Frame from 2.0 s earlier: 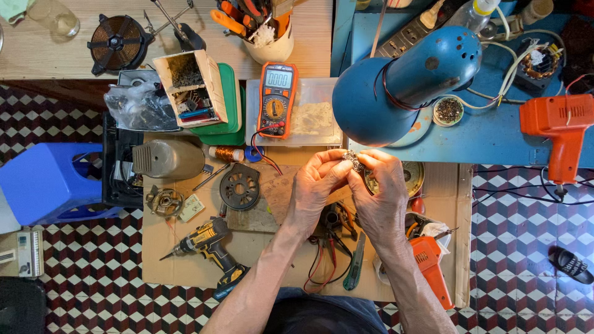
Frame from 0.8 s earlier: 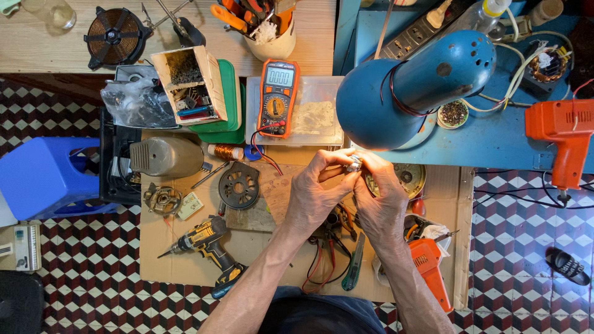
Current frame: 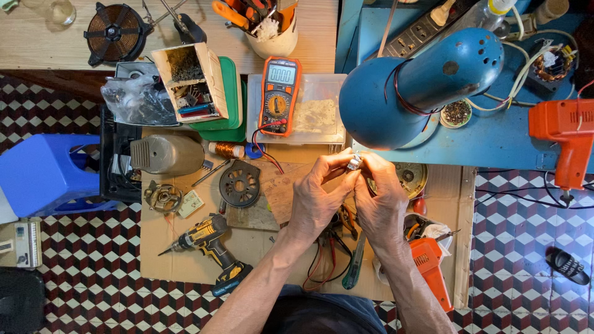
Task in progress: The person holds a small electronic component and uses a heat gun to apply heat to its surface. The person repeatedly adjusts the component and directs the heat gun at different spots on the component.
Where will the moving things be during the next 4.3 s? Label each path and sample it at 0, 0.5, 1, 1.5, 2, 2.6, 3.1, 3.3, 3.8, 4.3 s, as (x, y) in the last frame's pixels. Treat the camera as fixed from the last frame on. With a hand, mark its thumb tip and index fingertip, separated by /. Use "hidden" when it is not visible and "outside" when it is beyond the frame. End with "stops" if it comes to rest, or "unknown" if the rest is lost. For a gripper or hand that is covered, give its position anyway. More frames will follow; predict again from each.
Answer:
small metal electronic component: (355, 162) (358, 166) (363, 169) (361, 164) (370, 167) (371, 168) (368, 165) (369, 168) (366, 171) (365, 170)
left hand: (355, 176)/(349, 158) (357, 182)/(348, 167) (362, 179)/(354, 161) (366, 177)/(357, 157) (371, 183)/(362, 165) (365, 182)/(360, 170) (358, 170)/(357, 159) (355, 166)/(362, 153) (351, 164)/(360, 157) (350, 164)/(360, 160)
right hand: (358, 174)/(363, 154) (363, 177)/(369, 158) (360, 177)/(364, 158) (358, 176)/(357, 161) (367, 175)/(377, 160) (374, 177)/(386, 159) (363, 178)/(373, 155) (362, 176)/(373, 158) (357, 178)/(370, 163) (357, 178)/(368, 163)

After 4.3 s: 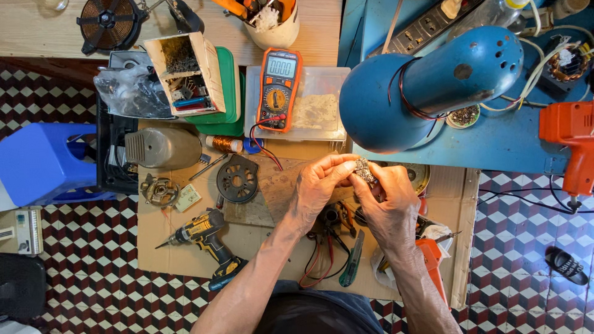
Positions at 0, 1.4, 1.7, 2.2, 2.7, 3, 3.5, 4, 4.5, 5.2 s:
small metal electronic component: (364, 171) (363, 162) (367, 158) (365, 155) (360, 155) (357, 157) (361, 161) (365, 163) (369, 167) (370, 168)
left hand: (349, 164)/(359, 159) (359, 169)/(366, 156) (363, 167)/(369, 152) (361, 163)/(369, 148) (353, 160)/(367, 146) (347, 161)/(364, 147) (348, 160)/(358, 153) (359, 169)/(360, 155) (357, 168)/(362, 156) (356, 168)/(364, 158)
right hand: (356, 178)/(367, 163) (378, 168)/(379, 159) (378, 158)/(376, 155) (377, 153)/(375, 149) (368, 165)/(371, 149) (358, 166)/(364, 150) (357, 172)/(369, 154) (362, 177)/(374, 161) stops

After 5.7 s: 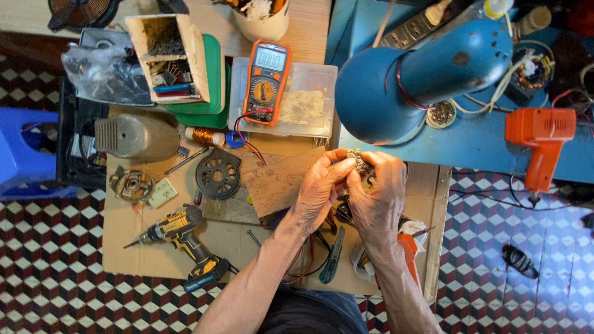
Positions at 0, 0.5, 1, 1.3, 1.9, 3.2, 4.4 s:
small metal electronic component: (358, 162) (325, 165) (329, 157) (332, 156) (322, 153) (326, 147) (321, 151)
orange soldering gun: hidden (399, 249) (444, 246) (520, 176) (485, 152) (471, 150) (515, 190)
left hand: (345, 160)/(349, 151) (318, 167)/(318, 158) (322, 157)/(321, 147) (327, 155)/(327, 145) (315, 151)/(317, 144) (319, 148)/(320, 140) (313, 150)/(318, 142)
right hand: (350, 168)/(364, 154) (401, 277)/(424, 255) (421, 255)/(441, 246) (472, 171)/(473, 169) (452, 154)/(459, 149) (441, 154)/(443, 151) (470, 180)/(471, 172)

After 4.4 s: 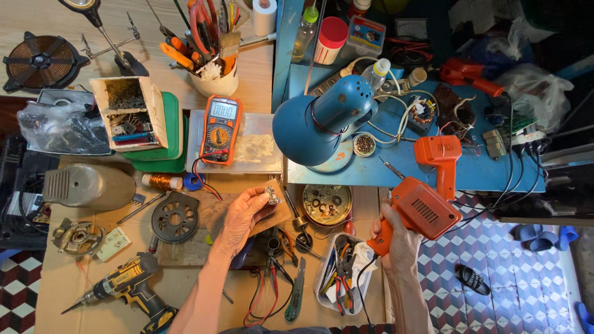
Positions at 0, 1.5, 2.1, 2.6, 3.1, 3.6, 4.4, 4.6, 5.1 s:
orange soldering gun: (419, 212) (338, 232) (341, 232) (343, 240) (343, 241) (340, 238) (337, 236) (338, 237) (347, 238)
left hand: (265, 196)/(269, 190) (263, 200)/(270, 195) (268, 205)/(270, 197) (271, 211)/(270, 199) (270, 209)/(270, 199) (269, 206)/(269, 198) (267, 205)/(269, 199) (266, 204)/(268, 199) (275, 199)/(274, 189)
right hand: (387, 208)/(388, 202) (310, 243)/(312, 243) (312, 244)/(315, 241) (316, 254)/(317, 249) (316, 255)/(317, 251) (313, 250)/(313, 247) (309, 250)/(310, 247) (311, 250)/(312, 247) (317, 247)/(320, 242)

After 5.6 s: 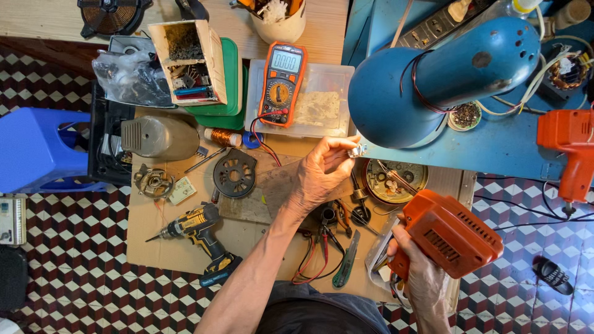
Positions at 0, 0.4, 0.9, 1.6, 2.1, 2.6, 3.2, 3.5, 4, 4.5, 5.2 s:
small metal electronic component: (356, 151) (360, 150) (363, 156) (366, 161) (368, 162) (366, 161) (367, 164) (366, 164) (365, 160) (369, 163) (364, 158)
left hand: (351, 162)/(353, 146) (354, 161)/(354, 145) (354, 162)/(354, 145) (357, 162)/(358, 149) (356, 161)/(358, 151) (355, 159)/(358, 150) (359, 161)/(358, 153) (361, 166)/(358, 155) (363, 172)/(358, 155) (367, 176)/(361, 158) (349, 156)/(353, 149)

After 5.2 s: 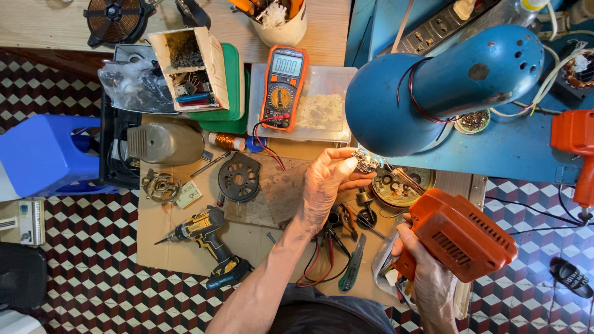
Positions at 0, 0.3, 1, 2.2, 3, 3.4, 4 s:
small metal electronic component: (365, 162) (369, 163) (364, 161) (357, 166) stops
orange soldering gun: (457, 238) (457, 238) (459, 236) (445, 236) (425, 222) (421, 217) (415, 214)
right hand: (404, 231)/(409, 216) (404, 231)/(411, 218) (404, 229)/(411, 215) (394, 233)/(399, 221) (383, 225)/(383, 231) (380, 222)/(381, 221) (377, 221)/(380, 217)

